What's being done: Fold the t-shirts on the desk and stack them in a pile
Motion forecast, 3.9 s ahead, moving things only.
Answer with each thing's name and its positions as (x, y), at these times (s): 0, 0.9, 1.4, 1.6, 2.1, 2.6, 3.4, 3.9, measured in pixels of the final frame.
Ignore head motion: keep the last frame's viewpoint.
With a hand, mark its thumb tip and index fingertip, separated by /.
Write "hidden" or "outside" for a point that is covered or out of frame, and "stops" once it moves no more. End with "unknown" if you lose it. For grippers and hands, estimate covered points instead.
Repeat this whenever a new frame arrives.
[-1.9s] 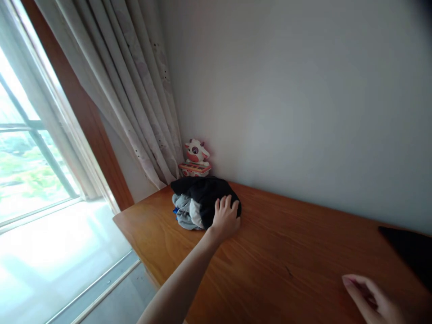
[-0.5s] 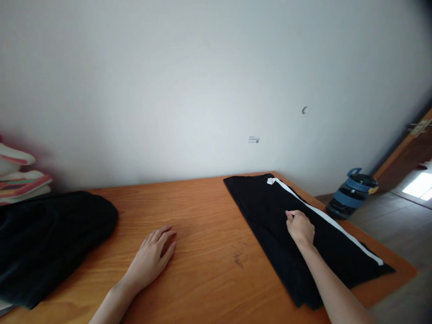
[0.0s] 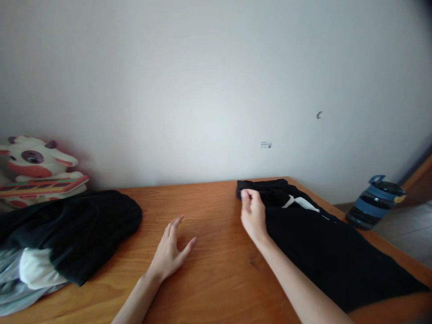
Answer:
black garment with white stripe: (273, 203) (209, 246) (125, 183) (74, 197) (56, 214) stops
black t-shirt with pink and white print: (341, 261) (341, 261) (341, 261) (341, 261) (341, 261) (341, 261) (311, 243) hidden
left hand: (191, 238)/(183, 217) (191, 255)/(195, 237) (73, 202)/(72, 185) (39, 211)/(44, 190) (159, 225)/(163, 213) (201, 246)/(206, 238) stops
right hand: (247, 193)/(244, 194) (232, 217)/(234, 218) unknown

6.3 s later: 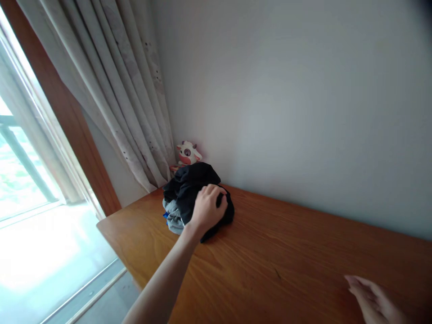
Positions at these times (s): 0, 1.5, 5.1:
left hand: (224, 198)/(225, 196) (274, 254)/(278, 247) (261, 211)/(260, 203)
right hand: (350, 280)/(350, 282) (322, 279)/(322, 265) (369, 261)/(370, 250)

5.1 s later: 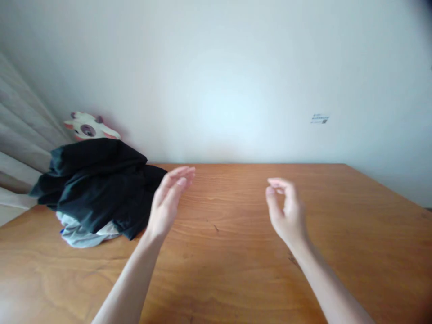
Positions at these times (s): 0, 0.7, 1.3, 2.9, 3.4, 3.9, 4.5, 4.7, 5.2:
black t-shirt with pink and white print: (95, 183) (95, 183) hidden hidden (243, 211) (243, 213) (230, 216) stops
left hand: (180, 184)/(183, 175) (208, 217)/(210, 211) unknown
right hand: (269, 194)/(270, 185) (241, 217)/(239, 207) (249, 214)/(246, 205) (259, 216)/(264, 199) unknown

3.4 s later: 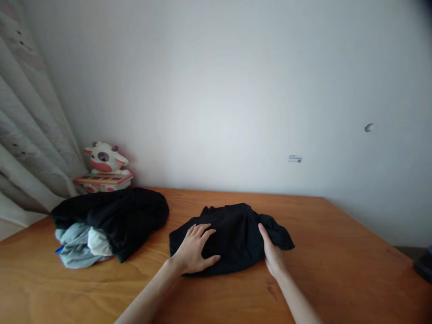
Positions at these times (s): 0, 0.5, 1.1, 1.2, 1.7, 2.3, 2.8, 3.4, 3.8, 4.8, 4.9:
black t-shirt with pink and white print: (231, 237) (231, 239) (218, 241) (219, 241) (221, 242) (224, 233) (222, 238) (240, 258) (217, 274) (222, 278) (222, 279)
left hand: (218, 257)/(217, 232) (188, 234)/(185, 228) (181, 226)/(182, 225) (183, 226)/(187, 223) (218, 272)/(223, 247) (210, 245)/(216, 242) (197, 234)/(205, 239) (216, 267)/(217, 270) (202, 250)/(199, 229) (199, 252)/(198, 239) (201, 270)/(204, 240)

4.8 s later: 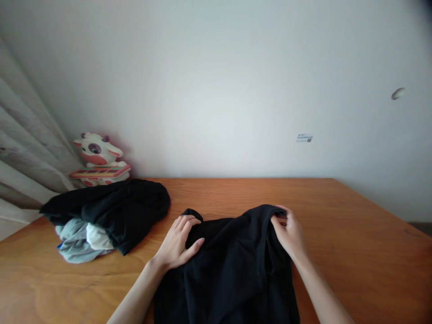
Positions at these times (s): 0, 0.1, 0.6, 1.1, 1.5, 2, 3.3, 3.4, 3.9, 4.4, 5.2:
black t-shirt with pink and white print: (228, 268) (228, 269) (225, 265) (224, 268) (218, 251) (224, 246) (241, 253) (240, 252) (234, 251) stops
pile of black, grey and white clothes: (105, 221) (105, 221) (105, 221) (105, 221) (105, 221) (105, 221) (105, 221) (105, 221) (105, 221) (105, 221) (94, 226)
left hand: (202, 242)/(201, 229) (205, 261)/(207, 230) (192, 222)/(187, 237) (190, 237)/(185, 245) (179, 187)/(183, 191) (195, 229)/(193, 222) (203, 239)/(203, 237) (201, 236)/(203, 238) (172, 211)/(175, 207) (185, 223)/(186, 215) (154, 215)/(152, 208)
right hand: (273, 214)/(276, 206) (269, 216)/(273, 207) (285, 211)/(283, 210) unknown

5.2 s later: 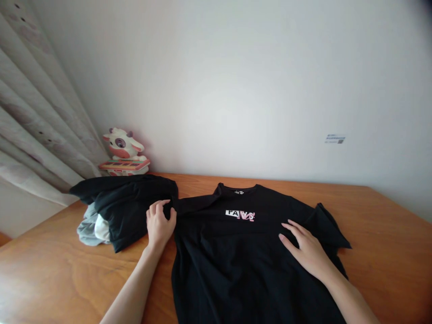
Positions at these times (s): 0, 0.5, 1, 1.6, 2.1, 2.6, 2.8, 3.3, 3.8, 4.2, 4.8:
black t-shirt with pink and white print: (251, 254) (249, 249) (248, 245) (250, 248) (250, 248) (252, 249) (254, 250) (258, 253) (263, 258) (258, 252) (252, 244)
left hand: (173, 208)/(171, 202) (213, 204)/(213, 198) (205, 205)/(210, 199) (220, 228)/(218, 212) (211, 224)/(212, 224) (215, 253)/(216, 253) (206, 228)/(209, 225) (234, 310)/(248, 297) (190, 219)/(201, 232) (222, 310)/(233, 269) (178, 205)/(184, 207)
right hand: (282, 234)/(281, 225) (291, 237)/(282, 226) (291, 237)/(282, 222) (271, 218)/(276, 216) (268, 210)/(272, 208) (290, 232)/(298, 240) (307, 265)/(329, 278) (318, 283)/(340, 305) (400, 249)/(354, 233) (374, 269)/(349, 253) (304, 223)/(304, 215)

